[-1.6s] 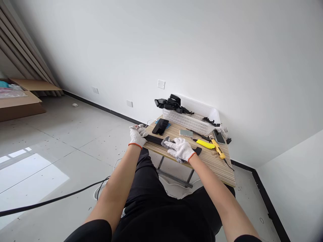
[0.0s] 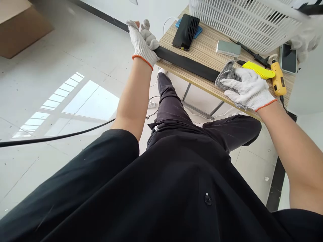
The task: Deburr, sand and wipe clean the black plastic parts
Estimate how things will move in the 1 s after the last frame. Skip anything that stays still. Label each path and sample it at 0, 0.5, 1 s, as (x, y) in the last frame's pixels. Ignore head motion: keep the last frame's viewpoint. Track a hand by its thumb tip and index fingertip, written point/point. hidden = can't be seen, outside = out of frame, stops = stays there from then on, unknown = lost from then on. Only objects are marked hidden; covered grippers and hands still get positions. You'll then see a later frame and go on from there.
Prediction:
gray wiping cloth: (228, 79) (179, 63) (206, 69)
long black plastic part: (202, 70) (195, 69) (187, 68)
right hand: (224, 94)/(223, 81) (178, 76)/(173, 61) (205, 84)/(203, 69)

